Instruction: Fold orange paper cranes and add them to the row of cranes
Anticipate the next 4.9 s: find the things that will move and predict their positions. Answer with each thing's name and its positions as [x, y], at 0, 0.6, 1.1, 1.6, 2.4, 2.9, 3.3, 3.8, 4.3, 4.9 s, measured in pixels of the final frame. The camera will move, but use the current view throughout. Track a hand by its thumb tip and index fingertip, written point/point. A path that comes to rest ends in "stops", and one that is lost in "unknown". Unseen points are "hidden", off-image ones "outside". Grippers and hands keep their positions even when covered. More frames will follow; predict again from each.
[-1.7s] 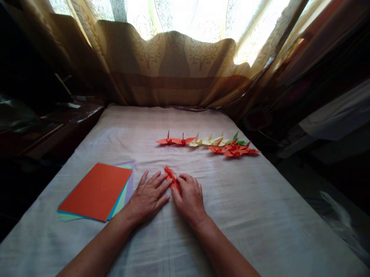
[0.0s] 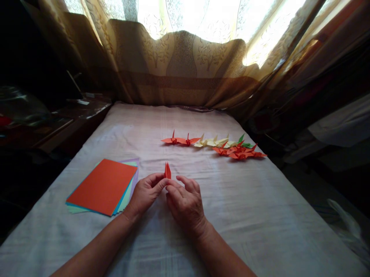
orange paper crane: [168, 174] [170, 193] [174, 193] [174, 181] stops
left hand: [169, 178]/[169, 176] [168, 183]/[167, 184] [172, 196]/[174, 193] [171, 187]/[170, 191] [171, 186]/[169, 191] [171, 186]/[168, 190] [170, 186]/[168, 189] [171, 187]/[173, 183] stops
right hand: [171, 191]/[164, 187] [174, 190]/[169, 188] [176, 195]/[172, 190] [177, 186]/[175, 188] [176, 185]/[178, 191] [176, 186]/[178, 191] [176, 186]/[179, 190] [178, 185]/[177, 185] [176, 188]/[177, 185] [176, 190]/[178, 184]

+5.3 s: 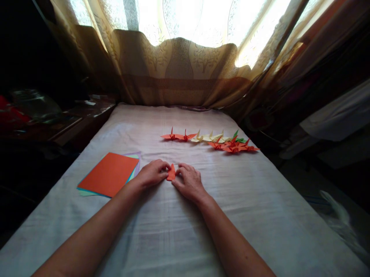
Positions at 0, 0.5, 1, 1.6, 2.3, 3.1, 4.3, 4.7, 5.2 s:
orange paper crane: [171, 174] [172, 174] [169, 172] [165, 169] [166, 170] [165, 170] [166, 171] [168, 173] [170, 173]
left hand: [167, 175]/[169, 172] [172, 182]/[169, 180] [168, 175]/[166, 175] [164, 172]/[164, 170] [166, 173]/[164, 169] [163, 172]/[161, 169] [165, 173]/[163, 173] [165, 175]/[166, 169] [164, 175]/[166, 175]
right hand: [173, 181]/[175, 175] [181, 181]/[175, 173] [173, 174]/[167, 170] [171, 169]/[168, 171] [170, 170]/[167, 171] [169, 172]/[167, 173] [171, 169]/[168, 171] [172, 171]/[168, 172] [172, 170]/[169, 167]

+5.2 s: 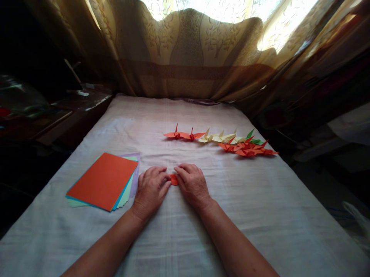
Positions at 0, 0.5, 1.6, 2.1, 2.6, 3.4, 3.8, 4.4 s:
orange paper crane: [173, 179] [175, 179] [176, 179] [176, 179] [180, 189] [179, 185] [180, 187] [180, 190]
left hand: [167, 181]/[169, 180] [167, 181]/[170, 176] [165, 180]/[169, 174] [166, 180]/[168, 178] [173, 191]/[176, 186] [173, 189]/[174, 182] [175, 191]/[176, 182] [173, 185]/[177, 186]
right hand: [176, 175]/[173, 171] [177, 192]/[178, 175] [187, 193]/[189, 176] [189, 188]/[186, 176] [190, 184]/[186, 179] [189, 183]/[186, 176] [188, 185]/[188, 181] [192, 192]/[185, 189]

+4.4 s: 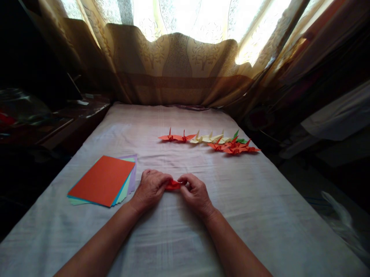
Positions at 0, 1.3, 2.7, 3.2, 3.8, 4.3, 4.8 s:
left hand: [167, 182]/[171, 183] [168, 178]/[168, 180] [168, 178]/[169, 177] stops
right hand: [184, 186]/[178, 184] [175, 178]/[173, 166] [174, 183]/[170, 177] [175, 186]/[172, 175] [176, 185]/[173, 176] [180, 182]/[174, 177] [179, 185]/[171, 173]

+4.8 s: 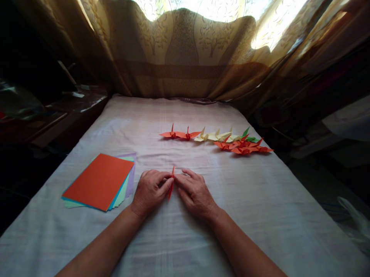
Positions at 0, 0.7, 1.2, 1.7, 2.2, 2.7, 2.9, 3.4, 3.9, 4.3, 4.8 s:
left hand: [171, 181]/[172, 179] [171, 181]/[170, 175] [169, 188]/[179, 184] [169, 187]/[176, 183] [171, 190]/[177, 182] [173, 181]/[174, 183] [173, 180]/[173, 183] [173, 179]/[171, 182] [173, 179]/[176, 175] [171, 177]/[177, 174] [168, 181]/[172, 172]
right hand: [181, 189]/[172, 176] [181, 182]/[179, 169] [183, 181]/[179, 181] [183, 188]/[176, 185] [180, 183]/[178, 184] [181, 180]/[178, 180] [181, 179]/[180, 181] [182, 179]/[180, 176] [178, 180]/[178, 180] [184, 179]/[177, 179] [189, 185]/[184, 181]

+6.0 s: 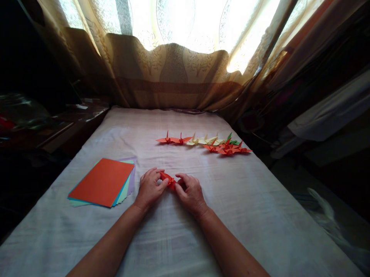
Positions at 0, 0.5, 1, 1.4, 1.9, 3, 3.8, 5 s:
orange paper crane: [169, 182] [169, 177] stops
left hand: [166, 179]/[166, 180] [163, 173]/[164, 169] [164, 176]/[165, 176] [162, 176]/[164, 175] [168, 178]/[167, 176] stops
right hand: [177, 184]/[174, 177] [170, 173]/[168, 175] [172, 177]/[170, 177] [172, 177]/[170, 178] [171, 178]/[169, 174] [169, 177]/[166, 174] stops

